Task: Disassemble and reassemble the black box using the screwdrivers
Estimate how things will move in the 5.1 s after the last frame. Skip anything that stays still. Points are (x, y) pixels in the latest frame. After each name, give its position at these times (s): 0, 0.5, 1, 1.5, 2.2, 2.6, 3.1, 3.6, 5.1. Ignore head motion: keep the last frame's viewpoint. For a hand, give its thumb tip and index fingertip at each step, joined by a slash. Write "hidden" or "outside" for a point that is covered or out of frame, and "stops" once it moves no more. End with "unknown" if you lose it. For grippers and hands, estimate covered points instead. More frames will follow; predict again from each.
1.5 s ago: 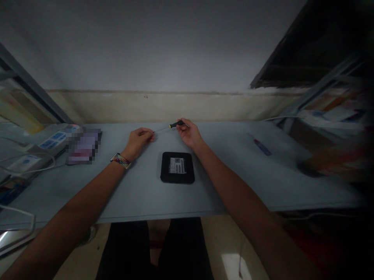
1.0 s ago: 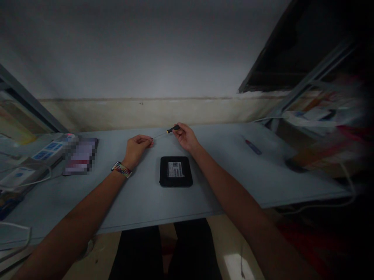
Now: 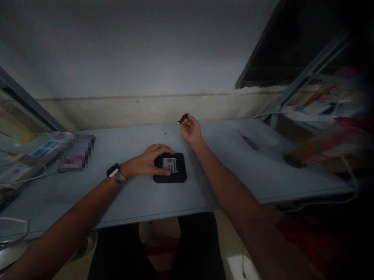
black and yellow screwdriver: (180, 122) (183, 124) (167, 132) (165, 134) (165, 134) (165, 134) (163, 136) stops
black box with white label: (170, 167) (160, 155) stops
left hand: (169, 174)/(174, 154) (163, 170)/(170, 146) stops
right hand: (185, 113)/(188, 115) (187, 110)/(186, 109) (168, 115)/(165, 113) (164, 117)/(163, 115) (165, 118)/(163, 116) (165, 119)/(163, 116) (160, 125)/(163, 121) (161, 127)/(158, 127) (160, 129)/(161, 123)

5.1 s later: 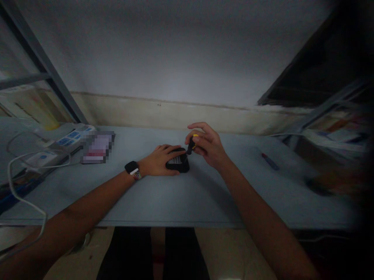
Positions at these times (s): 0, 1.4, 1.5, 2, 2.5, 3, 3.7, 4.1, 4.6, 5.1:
right hand: (191, 137)/(190, 131) (188, 138)/(198, 137) (188, 139)/(197, 135) (189, 137)/(199, 137) (188, 140)/(200, 139) (191, 136)/(199, 138) (190, 137)/(196, 138) (191, 137)/(194, 138) (192, 136)/(190, 136) (195, 137)/(188, 131)

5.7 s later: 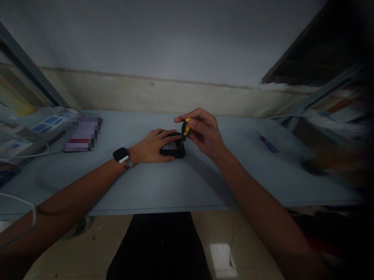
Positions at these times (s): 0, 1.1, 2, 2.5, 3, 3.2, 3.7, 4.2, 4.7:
black and yellow screwdriver: (184, 133) (186, 132) (187, 131) (186, 132) (195, 126) (201, 122) (192, 130) (185, 137) (186, 142)
black box with white label: (172, 145) (172, 146) (172, 145) (172, 146) (173, 146) (172, 148) (169, 161) stops
left hand: (173, 160)/(180, 138) (173, 160)/(181, 138) (173, 160)/(181, 138) (173, 161)/(181, 138) (173, 160)/(181, 137) (175, 159)/(183, 139) (166, 137)/(171, 137) (168, 145)/(172, 144) (167, 147)/(171, 147)
right hand: (186, 118)/(184, 120) (190, 117)/(187, 117) (193, 116)/(185, 116) (189, 121)/(190, 120) (205, 112)/(203, 110) (215, 103)/(212, 103) (194, 112)/(196, 117) (180, 122)/(182, 125) (176, 130)/(178, 131)

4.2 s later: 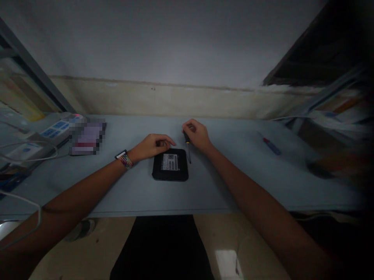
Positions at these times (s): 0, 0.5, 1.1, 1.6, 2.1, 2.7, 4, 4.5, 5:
black and yellow screwdriver: (187, 140) (187, 145) (187, 146) (187, 147) stops
left hand: (170, 148)/(174, 147) (169, 150)/(173, 150) (167, 148)/(172, 149) (166, 149)/(172, 150) (166, 148)/(172, 150) (152, 132)/(145, 140) (152, 136)/(148, 142) stops
right hand: (182, 126)/(183, 129) (177, 133)/(179, 135) (177, 135)/(179, 136) (177, 135)/(179, 136) (175, 136)/(178, 134) (174, 141)/(177, 137) stops

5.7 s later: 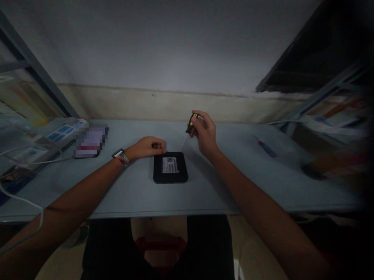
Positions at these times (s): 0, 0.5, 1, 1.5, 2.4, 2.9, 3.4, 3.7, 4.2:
black and yellow screwdriver: (189, 130) (176, 135) (174, 136) (169, 138) stops
right hand: (191, 116)/(191, 112) (179, 126)/(180, 117) (175, 130)/(177, 119) (170, 137)/(166, 126) (164, 125)/(170, 125) (167, 125)/(166, 126) (163, 125)/(166, 122) (164, 124)/(172, 124) (171, 125)/(165, 126)

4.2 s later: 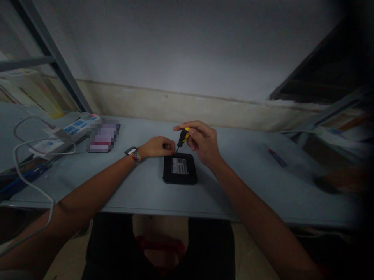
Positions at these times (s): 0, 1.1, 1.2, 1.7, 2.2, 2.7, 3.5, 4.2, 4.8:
right hand: (187, 126)/(180, 127) (178, 126)/(179, 128) (175, 129)/(183, 127) (185, 123)/(175, 126) (174, 130)/(185, 128) (183, 127)/(174, 129) (181, 127)/(176, 126) (181, 130)/(176, 126) (177, 132)/(178, 128)

